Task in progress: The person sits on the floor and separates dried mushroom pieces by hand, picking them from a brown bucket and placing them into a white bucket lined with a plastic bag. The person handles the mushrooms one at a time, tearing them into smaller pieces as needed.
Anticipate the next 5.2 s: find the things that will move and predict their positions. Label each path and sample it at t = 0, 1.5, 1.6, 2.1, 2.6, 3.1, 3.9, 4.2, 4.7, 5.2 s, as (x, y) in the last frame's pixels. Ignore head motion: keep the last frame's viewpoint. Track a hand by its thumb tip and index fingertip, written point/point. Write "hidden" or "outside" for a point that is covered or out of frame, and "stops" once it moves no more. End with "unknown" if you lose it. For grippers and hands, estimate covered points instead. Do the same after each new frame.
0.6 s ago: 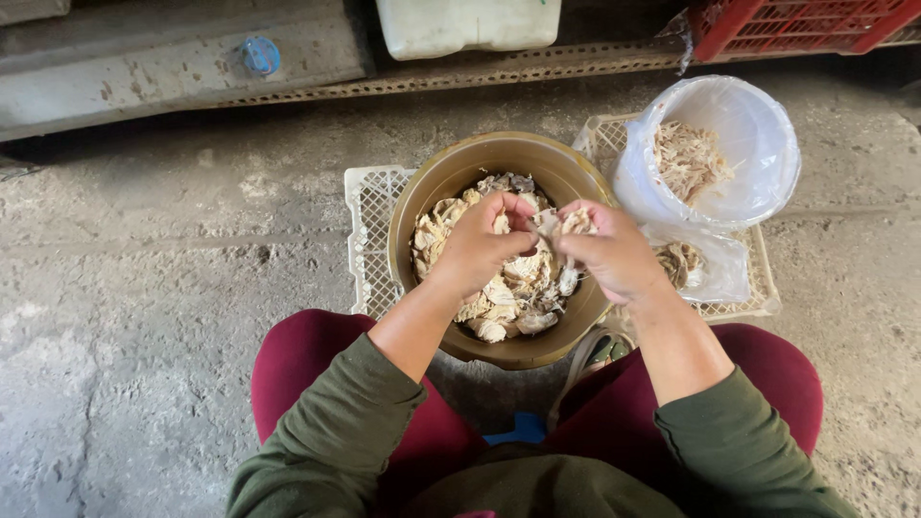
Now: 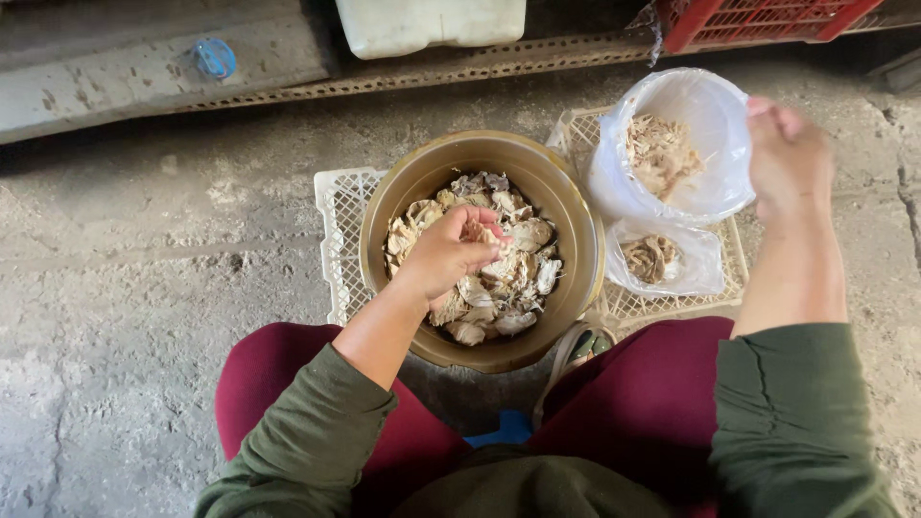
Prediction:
cream fibrous mushroom piece: (486, 235) (513, 223) (510, 221) (515, 225) (520, 220) (546, 212) (545, 218) (529, 224) stops
left hand: (498, 247)/(498, 217) (515, 236)/(508, 223) (509, 235)/(504, 219) (518, 241)/(511, 231) (515, 240)/(515, 230) (528, 246)/(514, 244) (523, 234)/(521, 222) (519, 237)/(522, 235) (523, 233)/(521, 232) (513, 239)/(517, 231)
right hand: (758, 113)/(755, 107) (534, 226)/(526, 222) (531, 231)/(525, 223) (534, 237)/(532, 229) (542, 227)/(532, 220) (563, 202)/(558, 197) (562, 215)/(553, 210) (537, 232)/(534, 228) (541, 227)/(533, 219) (532, 240)/(529, 224)

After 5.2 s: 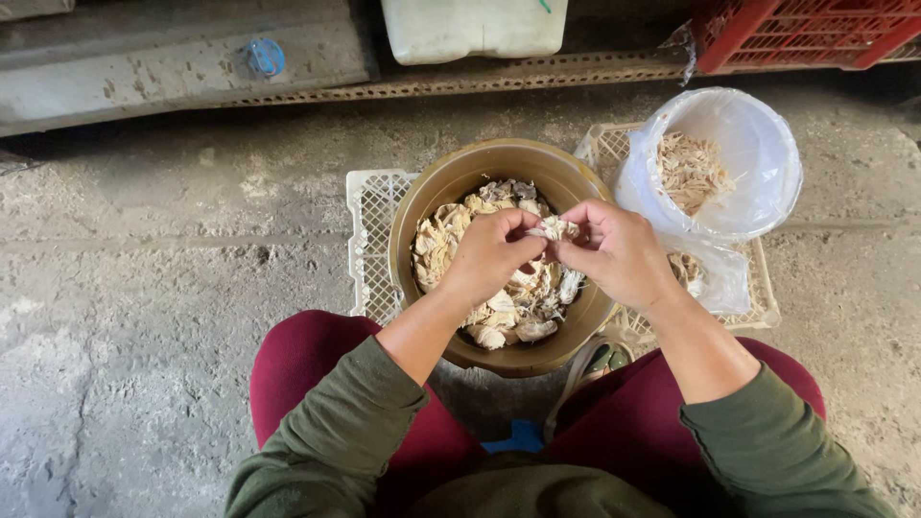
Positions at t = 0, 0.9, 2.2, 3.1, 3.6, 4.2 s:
cream fibrous mushroom piece: (555, 229) (557, 231) (579, 224) hidden hidden hidden
beige mushroom chunk: hidden hidden hidden hidden (520, 270) (518, 242)
left hand: (538, 243)/(542, 236) (547, 244)/(543, 230) (537, 233)/(535, 235) (526, 237)/(525, 218) (506, 227)/(505, 214) (510, 253)/(496, 208)
right hand: (557, 245)/(555, 229) (561, 252)/(555, 226) (596, 219)/(587, 205) (738, 168)/(774, 131) (514, 287)/(508, 256) (529, 257)/(513, 230)

